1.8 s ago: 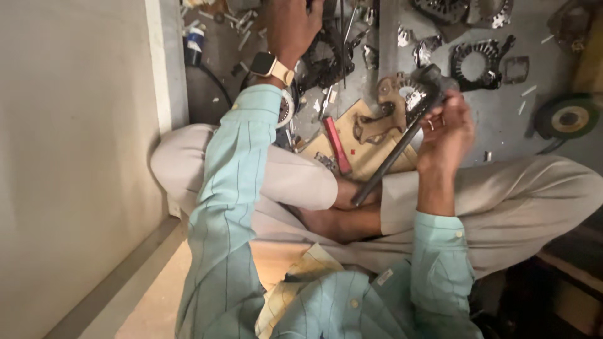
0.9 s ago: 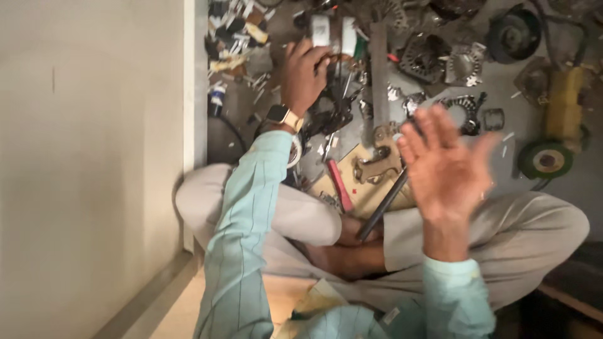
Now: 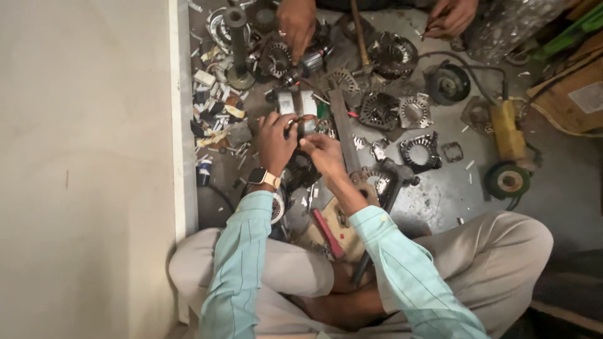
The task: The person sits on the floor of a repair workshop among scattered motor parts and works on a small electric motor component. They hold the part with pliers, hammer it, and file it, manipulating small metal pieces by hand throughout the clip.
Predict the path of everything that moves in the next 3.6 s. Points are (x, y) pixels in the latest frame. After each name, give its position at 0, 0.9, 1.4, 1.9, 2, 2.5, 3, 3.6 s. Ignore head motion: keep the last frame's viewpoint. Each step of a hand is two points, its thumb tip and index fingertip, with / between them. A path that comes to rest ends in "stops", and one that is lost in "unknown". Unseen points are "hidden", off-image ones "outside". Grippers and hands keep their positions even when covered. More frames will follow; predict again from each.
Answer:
thin dark hacksaw blade: (300, 118) (333, 105) (305, 130) (305, 130) (305, 130) (307, 126) (299, 122) (306, 115)
right hand: (304, 142)/(305, 140) (375, 124)/(355, 130) (374, 150)/(361, 153) (346, 161)/(339, 162) (344, 162)/(336, 163) (323, 165)/(332, 151) (319, 151)/(323, 137) (321, 133)/(324, 126)

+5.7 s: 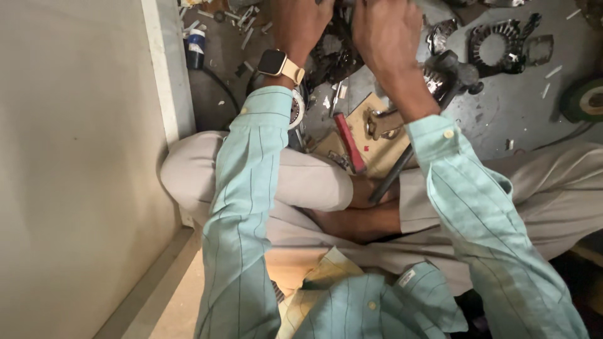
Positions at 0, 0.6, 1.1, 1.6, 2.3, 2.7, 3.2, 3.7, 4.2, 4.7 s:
thin dark hacksaw blade: hidden hidden hidden outside (417, 79) (527, 25) (417, 16) (443, 29) (487, 51) (570, 93)
bundle of copper wire: hidden hidden hidden hidden (403, 164) (431, 145) (457, 160) (516, 92) (532, 66) (478, 89)
right hand: (362, 1)/(368, 5) (364, 0)/outside (363, 14)/(373, 2) (375, 4)/outside (459, 154)/(444, 146) (503, 142)/(482, 138) (405, 84)/(405, 77) (562, 74)/(556, 45) (536, 78)/(537, 60) outside

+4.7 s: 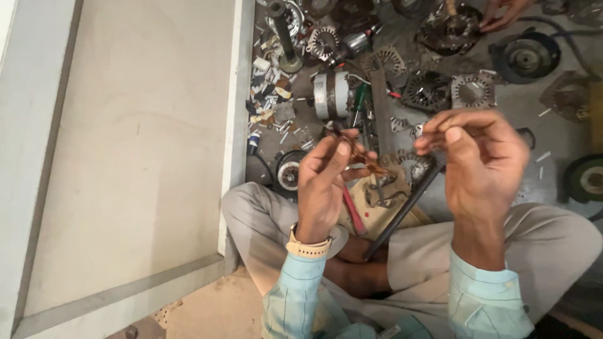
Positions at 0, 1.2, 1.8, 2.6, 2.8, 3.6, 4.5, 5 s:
bundle of copper wire: (359, 154) (362, 156) (376, 137) (389, 133) (389, 139) (360, 156) (371, 187) (354, 181)
left hand: (342, 147)/(354, 135) (347, 148)/(355, 142) (358, 131)/(367, 120) (376, 138)/(379, 122) (371, 135)/(376, 122) (343, 148)/(352, 140) (358, 180)/(363, 168) (340, 173)/(346, 166)
right hand: (449, 131)/(448, 126) (455, 145)/(461, 145) (408, 142)/(412, 121) (401, 137)/(409, 115) (417, 128)/(424, 111) (427, 120)/(421, 99) (378, 153)/(373, 121) (383, 150)/(364, 119)

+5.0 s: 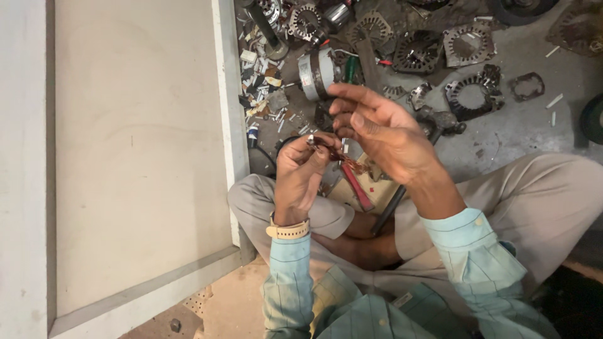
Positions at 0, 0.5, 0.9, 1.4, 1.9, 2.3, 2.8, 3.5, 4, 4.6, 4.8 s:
bundle of copper wire: (340, 156) (337, 157) (333, 161) (332, 164) (343, 177) (343, 175) (343, 175) (338, 164) (349, 159) (350, 152) (351, 153)
left hand: (324, 150)/(330, 143) (323, 152)/(329, 145) (317, 155)/(320, 152) (315, 158)/(321, 154) (326, 170)/(334, 165) (326, 169)/(330, 166) (325, 171)/(332, 165) (325, 164)/(326, 154) (332, 167)/(333, 155) (342, 156)/(343, 144) (343, 155)/(344, 144)
right hand: (355, 121)/(335, 93) (346, 128)/(341, 118) (357, 119)/(354, 109) (345, 137)/(334, 129) (347, 139)/(345, 135) (342, 132)/(335, 130) (336, 144)/(332, 138) (461, 73)/(367, 84) (450, 113)/(335, 105) (411, 125)/(320, 106) (380, 136)/(323, 108)

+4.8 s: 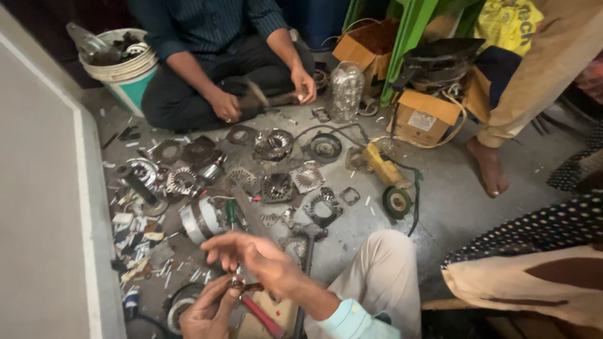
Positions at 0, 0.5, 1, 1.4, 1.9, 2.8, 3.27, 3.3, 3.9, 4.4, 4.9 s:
bundle of copper wire: (243, 284) (244, 285) (243, 290) (244, 295) (231, 300) (252, 308) (252, 310) (252, 310) (254, 310) (252, 310) (239, 308)
left hand: (235, 289)/(234, 278) (231, 291)/(230, 279) (232, 294)/(231, 282) (234, 297)/(235, 285) (219, 304)/(222, 294) (240, 311)/(240, 299) (241, 311)/(243, 301) (241, 311)/(243, 301) (241, 312)/(244, 300) (241, 314)/(243, 303) (227, 311)/(232, 302)
right hand: (253, 253)/(207, 247) (232, 269)/(223, 256) (250, 262)/(240, 262) (246, 254)/(241, 254) (251, 244)/(242, 239) (249, 300)/(228, 289) (247, 296)/(244, 289) (248, 297)/(245, 289) (244, 288)/(242, 283) (238, 277)/(233, 275) (231, 267)/(236, 259)

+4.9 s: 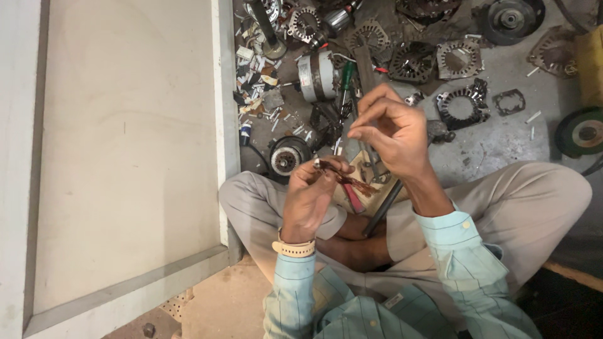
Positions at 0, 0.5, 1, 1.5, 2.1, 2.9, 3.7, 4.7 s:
bundle of copper wire: (345, 177) (342, 175) (343, 174) (343, 180) (344, 177) (343, 179) (348, 191) (343, 186)
right hand: (350, 134)/(358, 128) (348, 138)/(347, 122) (345, 148)/(345, 145) (361, 133)/(366, 133) (362, 135)/(352, 140) (355, 152)/(344, 133) (358, 161)/(356, 161) (349, 157)/(350, 155)

